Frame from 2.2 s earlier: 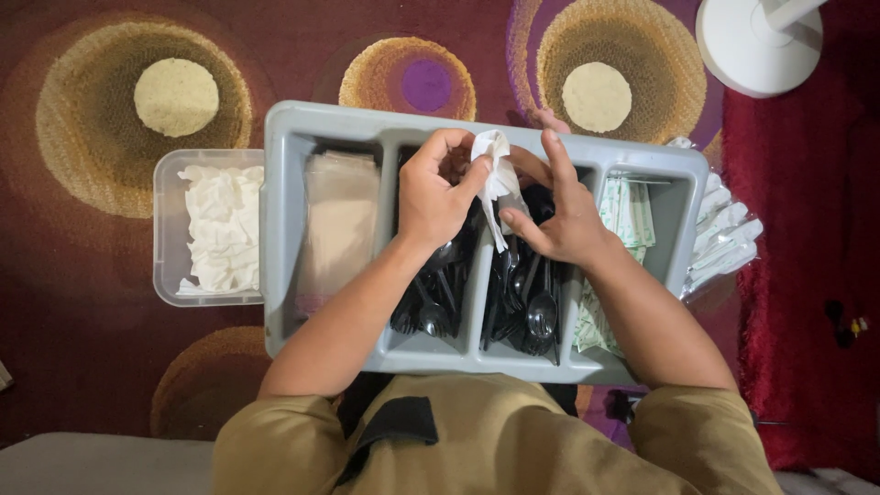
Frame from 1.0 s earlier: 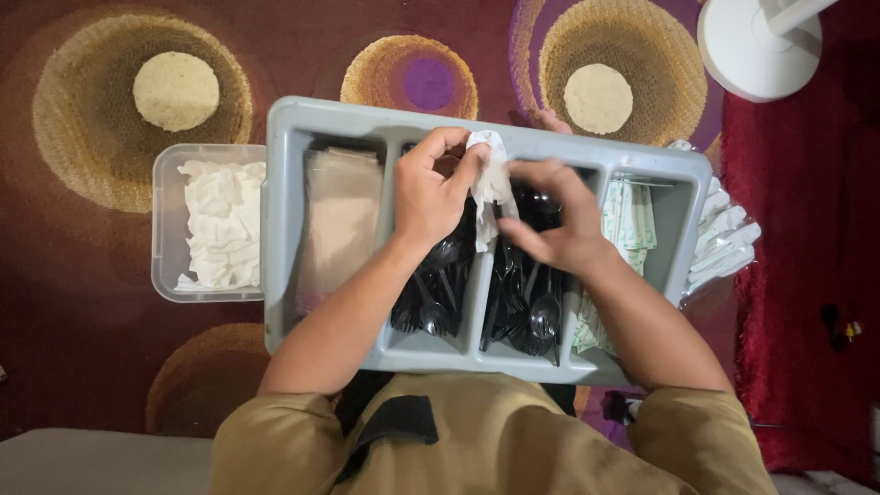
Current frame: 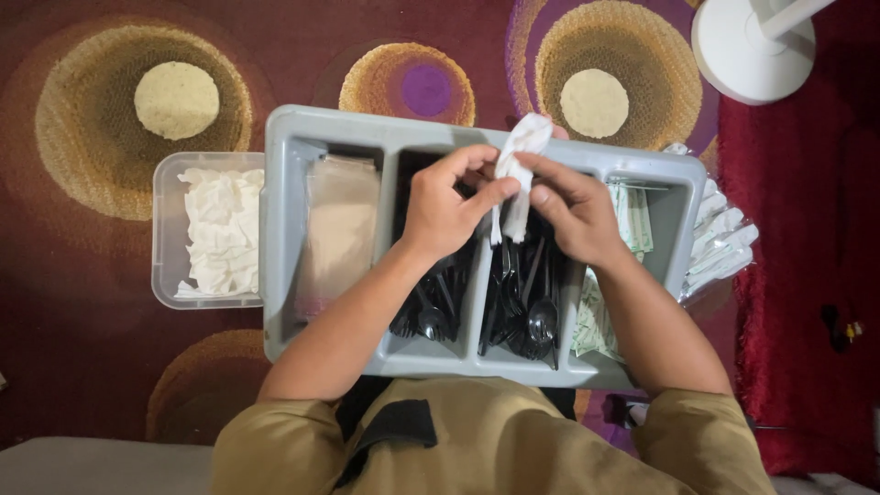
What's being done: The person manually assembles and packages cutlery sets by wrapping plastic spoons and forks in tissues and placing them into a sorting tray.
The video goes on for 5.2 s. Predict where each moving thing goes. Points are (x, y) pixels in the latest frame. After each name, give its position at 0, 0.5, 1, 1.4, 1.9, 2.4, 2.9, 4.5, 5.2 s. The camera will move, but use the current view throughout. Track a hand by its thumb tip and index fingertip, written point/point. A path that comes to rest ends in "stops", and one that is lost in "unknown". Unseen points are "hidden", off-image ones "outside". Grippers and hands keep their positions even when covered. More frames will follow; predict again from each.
tissue-wrapped black plastic cutlery: (517, 172) (538, 151) (541, 149) (546, 146) (560, 142) (562, 141) (563, 147) (698, 98) (545, 130)
left hand: (515, 181)/(496, 158) (504, 182)/(506, 171) (521, 193)/(530, 186) (522, 199)/(526, 193) (515, 186)/(516, 191) (516, 188)/(523, 190) (516, 201)/(529, 211) (657, 153)/(652, 163) (513, 158)/(515, 144)
right hand: (533, 188)/(520, 154) (547, 170)/(550, 131) (543, 177)/(550, 128) (541, 178)/(561, 126) (538, 175)/(573, 123) (535, 180)/(575, 113) (537, 188)/(576, 122) (726, 100)/(761, 120) (532, 174)/(558, 109)

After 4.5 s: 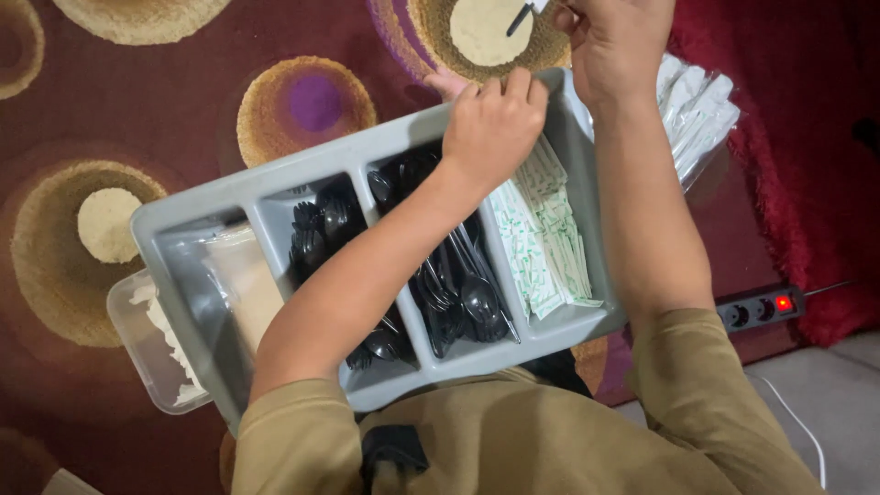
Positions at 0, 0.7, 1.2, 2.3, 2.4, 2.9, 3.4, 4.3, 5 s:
tissue-wrapped black plastic cutlery: (529, 10) (369, 139) (349, 158) (387, 116) (385, 118) (380, 122) (366, 156) (371, 126) (357, 261)
green-and-white toothpick packet: hidden (352, 203) (361, 205) (395, 165) (394, 165) (390, 169) (380, 205) (374, 180) (383, 290)
clear plastic sleeve: hidden hidden hidden hidden (279, 302) (239, 338) (321, 227) (365, 193) (222, 206)
left hand: (519, 89)/(520, 102) (340, 189)/(335, 174) (346, 193)/(336, 183) (269, 285)/(255, 264) (254, 276)/(259, 267) (211, 274)/(203, 258) (322, 180)/(265, 145) (382, 253)/(380, 231) (247, 211)/(229, 202)
right hand: outside/(607, 1) (384, 186)/(367, 112) (376, 202)/(352, 136) (396, 162)/(381, 94) (396, 162)/(379, 96) (393, 169)/(370, 105) (389, 211)/(359, 134) (381, 179)/(367, 105) (388, 295)/(343, 257)

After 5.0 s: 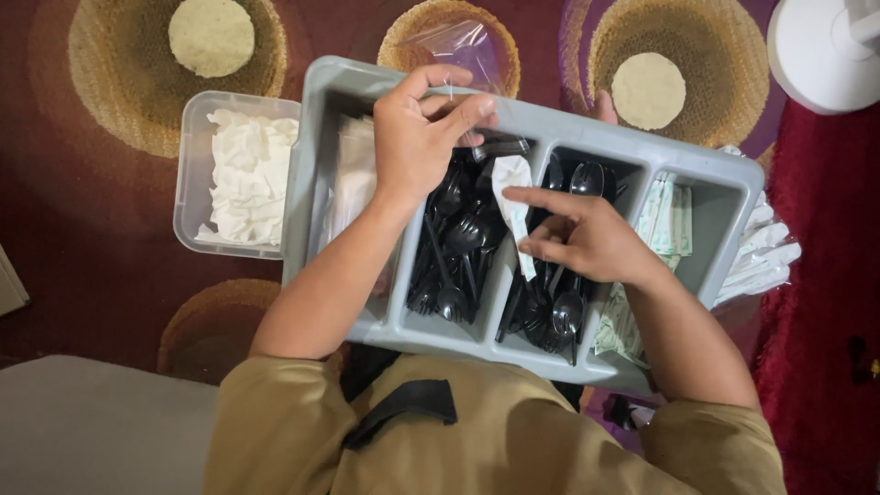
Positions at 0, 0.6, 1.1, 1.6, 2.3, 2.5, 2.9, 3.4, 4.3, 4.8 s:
tissue-wrapped black plastic cutlery: (516, 206) (522, 196) (524, 192) (530, 188) (531, 173) (524, 155) (507, 132) (511, 136) (520, 126) (511, 131)
green-and-white toothpick packet: (523, 245) (524, 230) (529, 228) (533, 225) (531, 213) (530, 191) (524, 166) (531, 172) (534, 154) (530, 163)
clear plastic sleeve: (470, 85) (491, 99) (500, 132) (521, 149) (525, 142) (514, 132) (490, 90) (492, 89) (504, 91) (497, 96)
left hand: (491, 104)/(474, 86) (518, 134)/(502, 112) (514, 138)/(506, 108) (522, 174)/(526, 124) (536, 195)/(533, 146) (532, 177)/(523, 134) (525, 152)/(501, 108) (530, 159)/(506, 111) (542, 166)/(520, 127) (538, 162)/(518, 143)
right hand: (523, 251)/(505, 196) (526, 239)/(515, 180) (533, 233)/(560, 158) (534, 236)/(561, 132) (533, 221)/(570, 129) (533, 224)/(561, 145) (536, 208)/(538, 183) (556, 201)/(539, 162) (547, 188)/(564, 164) (541, 191)/(561, 167)

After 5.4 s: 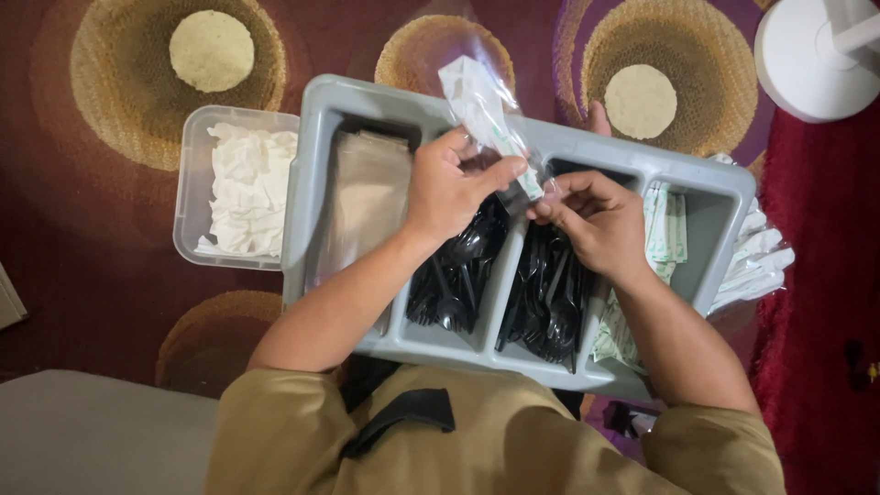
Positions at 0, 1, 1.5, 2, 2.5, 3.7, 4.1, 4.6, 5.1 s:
tissue-wrapped black plastic cutlery: (490, 120) (566, 174) (579, 206) (579, 222) (586, 222) (566, 153) (576, 150) (662, 123) (733, 228)
green-and-white toothpick packet: (517, 161) (551, 213) (551, 238) (554, 248) (554, 249) (544, 192) (555, 187) (607, 171) hidden
clear plastic sleeve: (488, 127) (565, 187) (577, 217) (576, 231) (579, 231) (558, 172) (566, 173) (644, 145) (720, 237)
left hand: (531, 161)/(508, 156) (551, 261)/(539, 241) (532, 279)/(534, 257) (529, 280)/(545, 259) (526, 279)/(543, 259) (538, 231)/(532, 219) (545, 232)/(544, 208) (514, 165)/(500, 111) (507, 159)/(487, 101)
right hand: (536, 203)/(547, 186) (651, 156)/(612, 143) (647, 147)/(649, 158) (611, 161)/(604, 167) (626, 146)/(617, 160) (635, 155)/(640, 140) (570, 213)/(552, 169) (645, 166)/(630, 136) unknown

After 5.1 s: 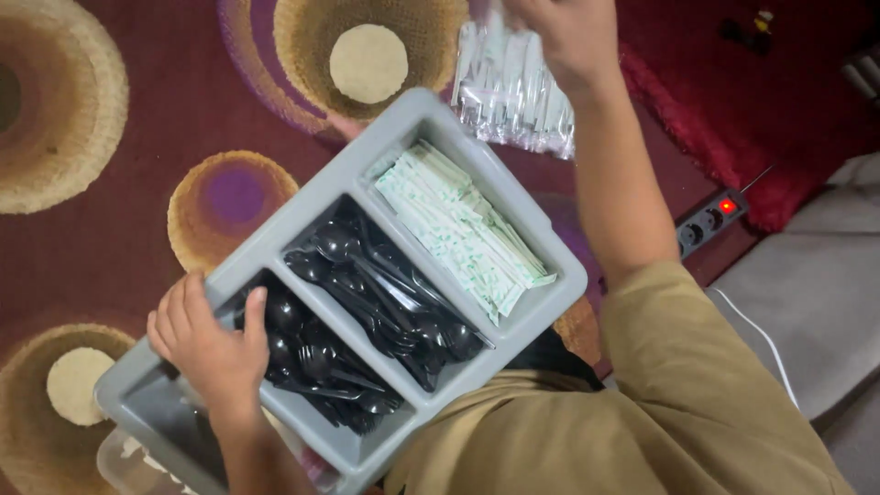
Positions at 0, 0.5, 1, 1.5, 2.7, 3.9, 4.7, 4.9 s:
tissue-wrapped black plastic cutlery: (475, 118) (584, 82) (534, 129) hidden hidden hidden hidden hidden
clear plastic sleeve: (476, 133) (581, 92) (534, 137) hidden hidden hidden hidden hidden
crumpled white tissue: hidden hidden hidden hidden hidden (150, 444) (89, 478) (118, 353)
left hand: (257, 288)/(197, 271) (257, 285)/(196, 269) (272, 281)/(207, 265) (248, 307)/(162, 289) (250, 303)/(199, 288) (165, 452)/(167, 446) (80, 484)/(85, 475) (98, 365)/(89, 354)

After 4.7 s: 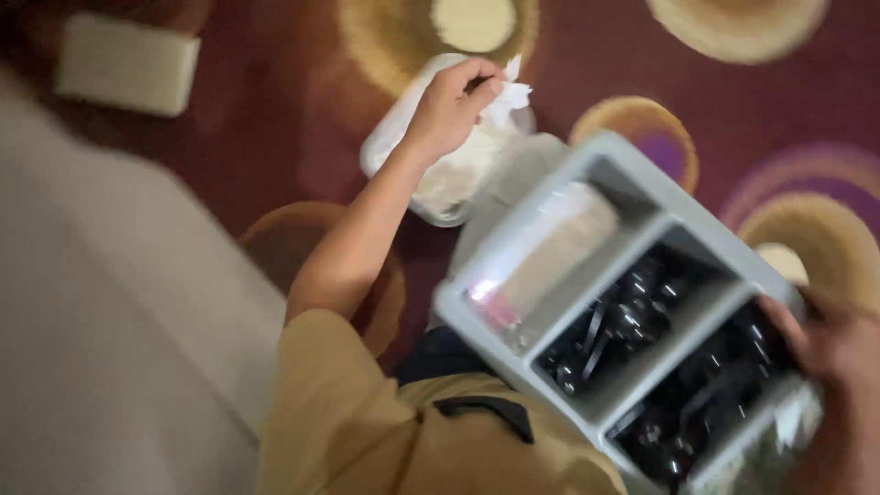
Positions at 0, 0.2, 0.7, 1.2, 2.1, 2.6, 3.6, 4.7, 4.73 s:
crumpled white tissue: (505, 95) (752, 198) (757, 301) (730, 284) (740, 302) (785, 316) (726, 312) (835, 363) (842, 358)
left hand: (503, 89)/(507, 91) (737, 177)/(754, 174) (759, 279)/(765, 282) (736, 292)/(744, 258) (709, 280)/(741, 285) (716, 286)/(740, 280) (742, 287)/(742, 285) outside outside
right hand: (766, 305)/(784, 294) (744, 296)/(769, 287) (779, 342)/(852, 258) (728, 298)/(744, 299) (825, 302)/(828, 309) outside (870, 389)/outside (834, 357)/(845, 346) (845, 355)/(857, 344)

